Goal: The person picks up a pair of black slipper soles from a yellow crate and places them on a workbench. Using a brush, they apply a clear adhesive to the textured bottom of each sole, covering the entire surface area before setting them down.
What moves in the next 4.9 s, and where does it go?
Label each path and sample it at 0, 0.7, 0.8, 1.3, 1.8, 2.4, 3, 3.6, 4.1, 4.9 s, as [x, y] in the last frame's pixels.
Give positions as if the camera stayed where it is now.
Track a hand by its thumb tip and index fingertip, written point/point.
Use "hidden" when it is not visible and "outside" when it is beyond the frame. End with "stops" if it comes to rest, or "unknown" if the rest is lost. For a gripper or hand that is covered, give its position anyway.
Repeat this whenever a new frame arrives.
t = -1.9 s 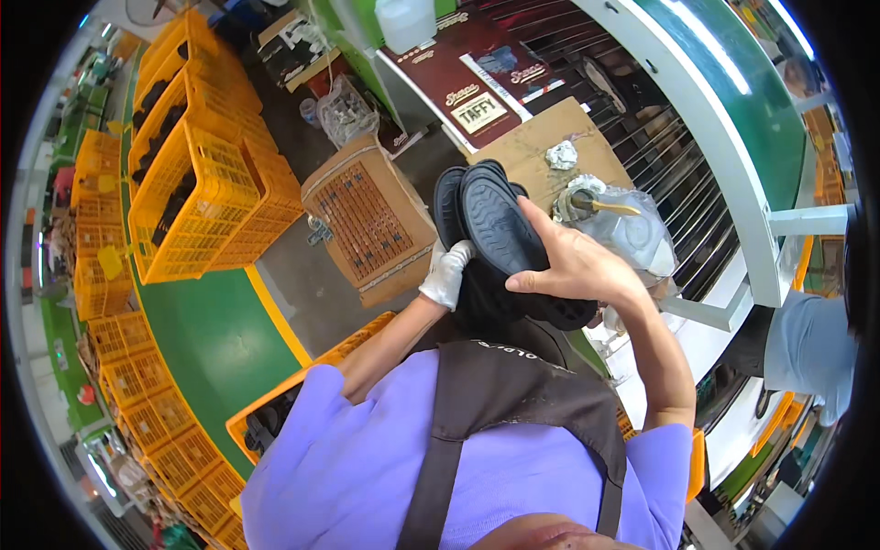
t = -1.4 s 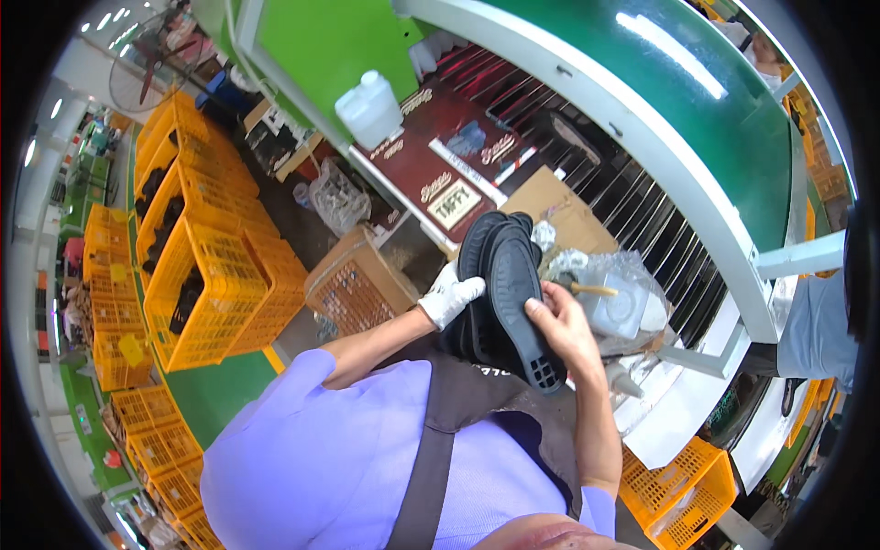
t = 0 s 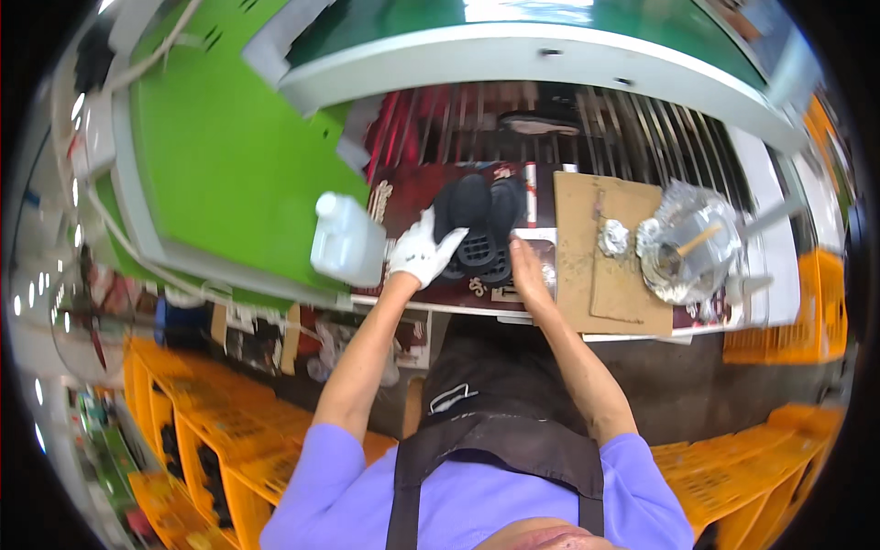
left hand: [461, 234]/[425, 210] [460, 227]/[431, 203] [460, 227]/[431, 204] [459, 228]/[432, 205] [437, 230]/[424, 218] [382, 237]/[401, 229] [387, 237]/[406, 228] [389, 237]/[406, 228] [391, 236]/[408, 227] [468, 262]/[446, 231]
right hand: [514, 241]/[513, 236] [524, 233]/[517, 234] [526, 230]/[516, 235] [527, 235]/[515, 240] [517, 245]/[506, 244] [515, 252]/[511, 245] [517, 253]/[511, 246] [516, 253]/[512, 246] [518, 254]/[513, 245] [519, 260]/[513, 244]

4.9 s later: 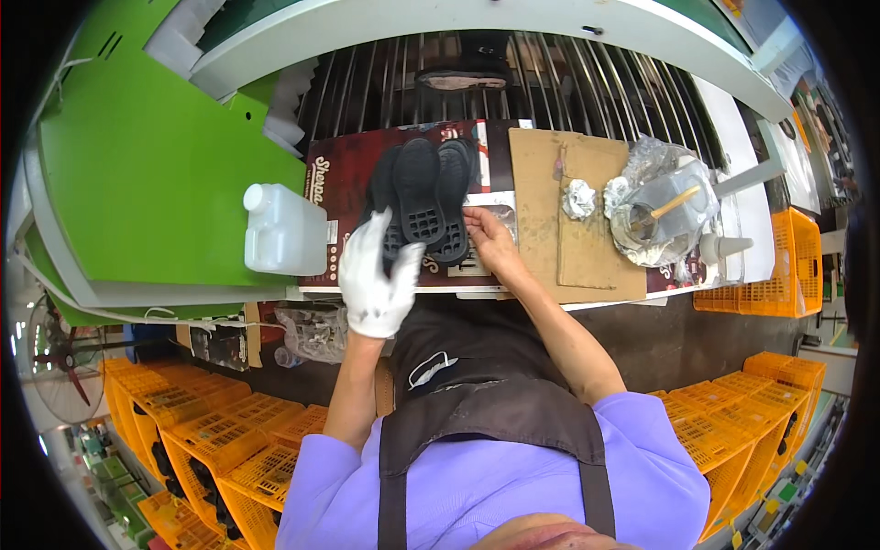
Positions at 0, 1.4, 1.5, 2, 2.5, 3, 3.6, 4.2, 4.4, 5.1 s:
black slipper sole: [419, 190] [422, 215] [439, 218] [509, 237] [515, 240] [525, 244] [536, 238] [477, 204] [481, 216] [490, 235]
wooden-handled brush: [667, 208] [671, 223] [673, 221] [662, 216] [672, 236] [668, 238] [679, 249] [675, 242] [637, 257] [579, 260]
left hand: [409, 247]/[379, 216] [396, 245]/[449, 193] [406, 232]/[465, 202] [475, 232]/[520, 230] [470, 232]/[528, 252] [483, 231]/[535, 242] [505, 228]/[547, 234] [525, 227]/[501, 176] [530, 228]/[498, 176] [551, 261]/[543, 199]
right hand: [468, 229]/[460, 212] [665, 216]/[664, 226] [665, 217]/[666, 224] [654, 210]/[655, 219] [663, 224]/[661, 236] [665, 228]/[666, 240] [670, 258]/[668, 247] [688, 243]/[678, 234] [639, 268]/[637, 246] [556, 277]/[575, 248]

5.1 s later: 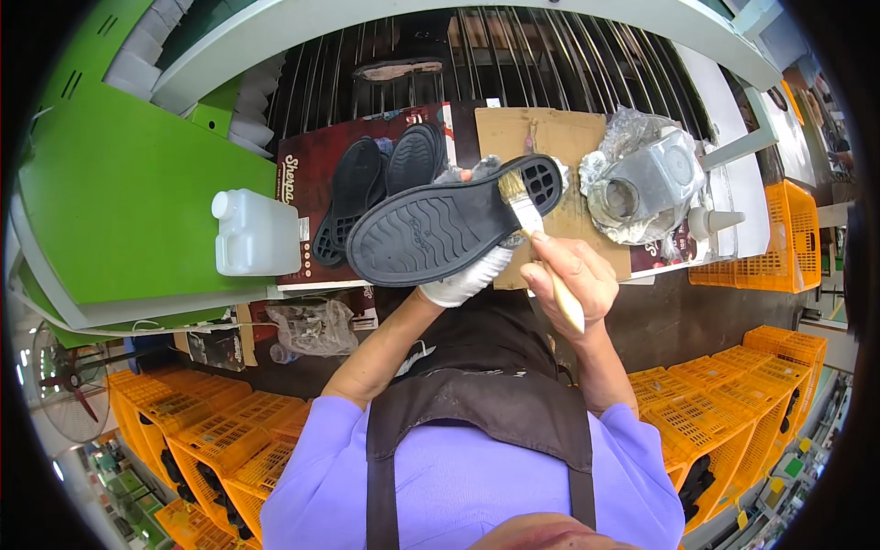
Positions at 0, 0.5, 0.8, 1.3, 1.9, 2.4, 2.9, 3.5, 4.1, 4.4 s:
black slipper sole: [451, 223] [451, 227] [456, 228] [464, 231] [482, 235] [495, 241] [485, 263] [482, 268] [465, 273] [464, 271]
wooden-handled brush: [542, 247] [513, 257] [500, 263] [485, 272] [477, 277] [474, 280] [485, 265] [517, 220] stops
left hand: [518, 247]/[508, 181] [511, 246]/[489, 181] [486, 227]/[463, 180] [478, 240]/[481, 189] [481, 219]/[499, 202] [514, 289]/[515, 271] [499, 325]/[515, 303] [477, 324]/[500, 293] [448, 304]/[486, 278] [445, 298]/[481, 269]
right hand: [519, 266]/[537, 234] [483, 280]/[508, 244] [474, 284]/[496, 250] [464, 292]/[484, 258] [456, 305]/[474, 267] [463, 302]/[469, 267] [480, 288]/[480, 261] [513, 236]/[509, 214] [510, 228]/[501, 212] [508, 229]/[498, 215]

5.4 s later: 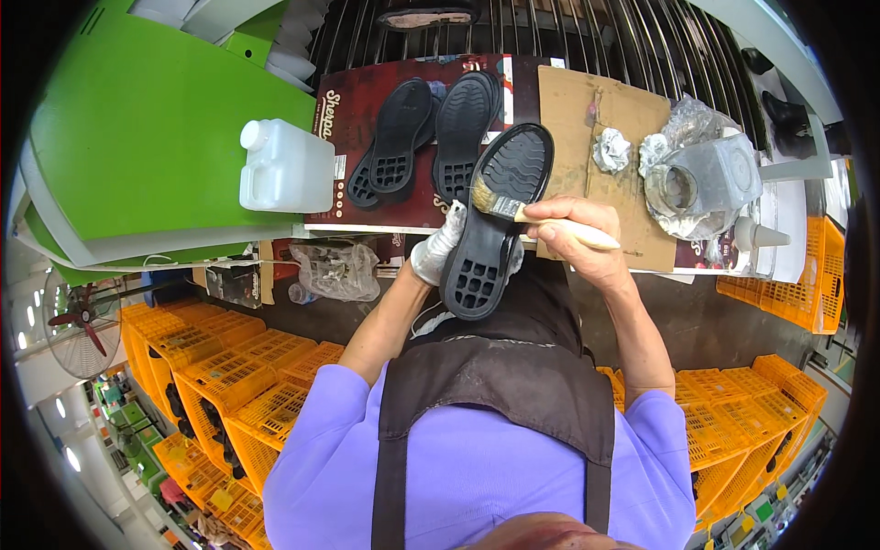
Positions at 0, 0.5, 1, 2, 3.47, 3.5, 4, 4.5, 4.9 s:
black slipper sole: [496, 220] [484, 201] [476, 189] [499, 207] [504, 264] [504, 264] [493, 236] [497, 227] [502, 230]
wooden-handled brush: [542, 220] [526, 232] [516, 246] [509, 262] [512, 257] [513, 257] [585, 240] [558, 227] [578, 193]
left hand: [446, 201]/[518, 214] [413, 181]/[502, 184] [426, 167]/[497, 166] [474, 165]/[519, 172] [502, 236]/[516, 251] [503, 235]/[516, 252] [482, 194]/[519, 238] [458, 179]/[523, 206] [472, 196]/[524, 217]
right hand: [541, 232]/[529, 214] [520, 241]/[510, 226] [511, 256]/[503, 239] [511, 285]/[497, 258] [529, 279]/[502, 272] [531, 280]/[505, 272] [595, 257]/[579, 242] [563, 253]/[546, 236] [576, 202]/[569, 186]

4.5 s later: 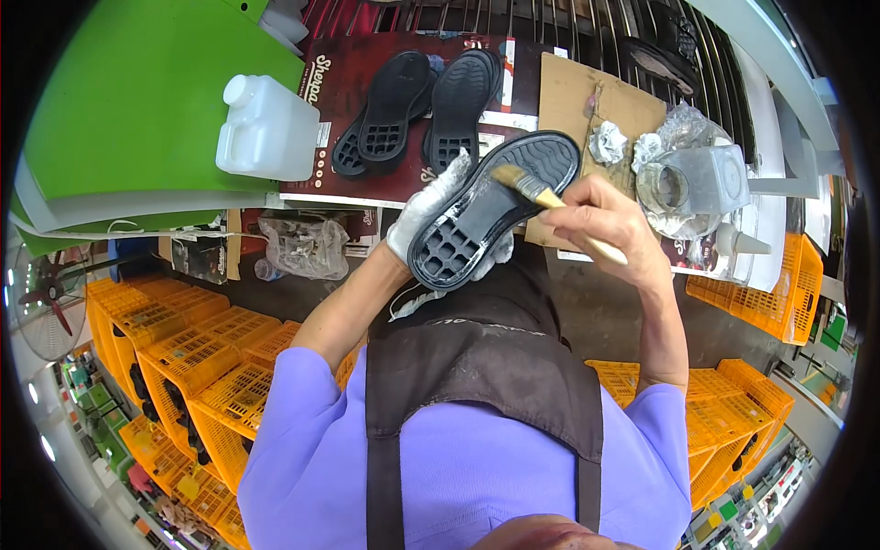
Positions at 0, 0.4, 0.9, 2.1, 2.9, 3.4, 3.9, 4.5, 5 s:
black slipper sole: [492, 206] [498, 210] [477, 185] [464, 184] [461, 177] [457, 167] [441, 152] [463, 184] [422, 73]
wooden-handled brush: [558, 210] [581, 179] [518, 249] [543, 146] [501, 247] [530, 167] [521, 239] [540, 151] [630, 166]
left hand: [456, 153]/[522, 187] [471, 172]/[521, 199] [437, 158]/[495, 170] [422, 171]/[476, 179] [414, 148]/[473, 158] [443, 167]/[460, 142] [426, 158]/[426, 116] [415, 156]/[480, 168] [349, 30]/[456, 23]
right hand: [560, 238]/[547, 219] [576, 188]/[573, 171] [518, 264]/[505, 250] [533, 146]/[530, 133] [502, 261]/[486, 254] [517, 170]/[516, 160] [507, 240]/[505, 241] [534, 169]/[525, 147] [643, 192]/[628, 172]

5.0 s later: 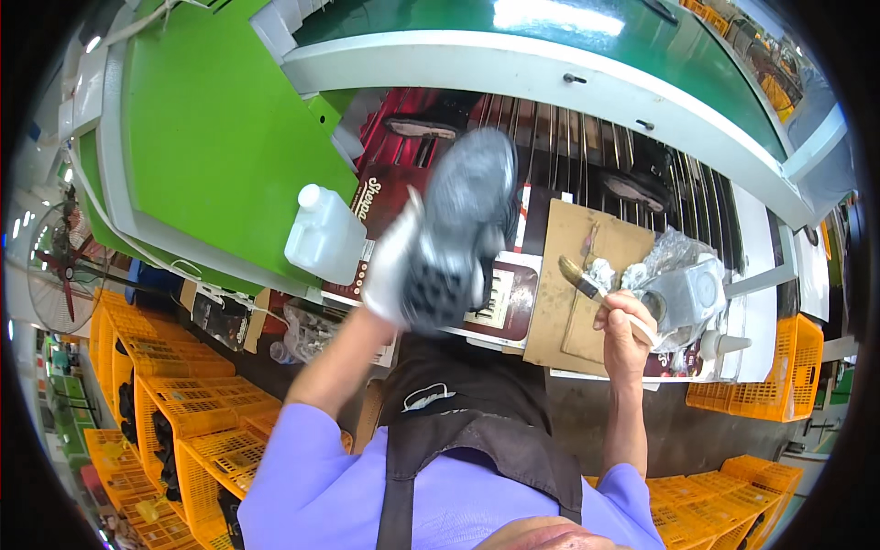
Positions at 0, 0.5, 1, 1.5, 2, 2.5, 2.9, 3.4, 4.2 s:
black slipper sole: [483, 250] [483, 250] [501, 247] [486, 225] [535, 260] [519, 255] [510, 270] [509, 290] [509, 300]
wooden-handled brush: [605, 297] [608, 328] [672, 327] [674, 329] [668, 331] [688, 330] [643, 333] [594, 328] [572, 330]
left hand: [415, 187]/[486, 191] [478, 189]/[464, 142] [491, 287]/[473, 239] [467, 272]/[468, 219] [508, 283]/[524, 258] [515, 290]/[535, 247] [557, 305]/[535, 234] [554, 321]/[547, 255] [552, 323]/[550, 273]
right hand: [614, 317]/[604, 302] [609, 336]/[606, 327] [670, 320]/[669, 320] [669, 318]/[666, 324] [661, 333]/[663, 326] [691, 335]/[689, 330] [651, 345]/[652, 323] [566, 347]/[597, 319] [552, 332]/[573, 317]

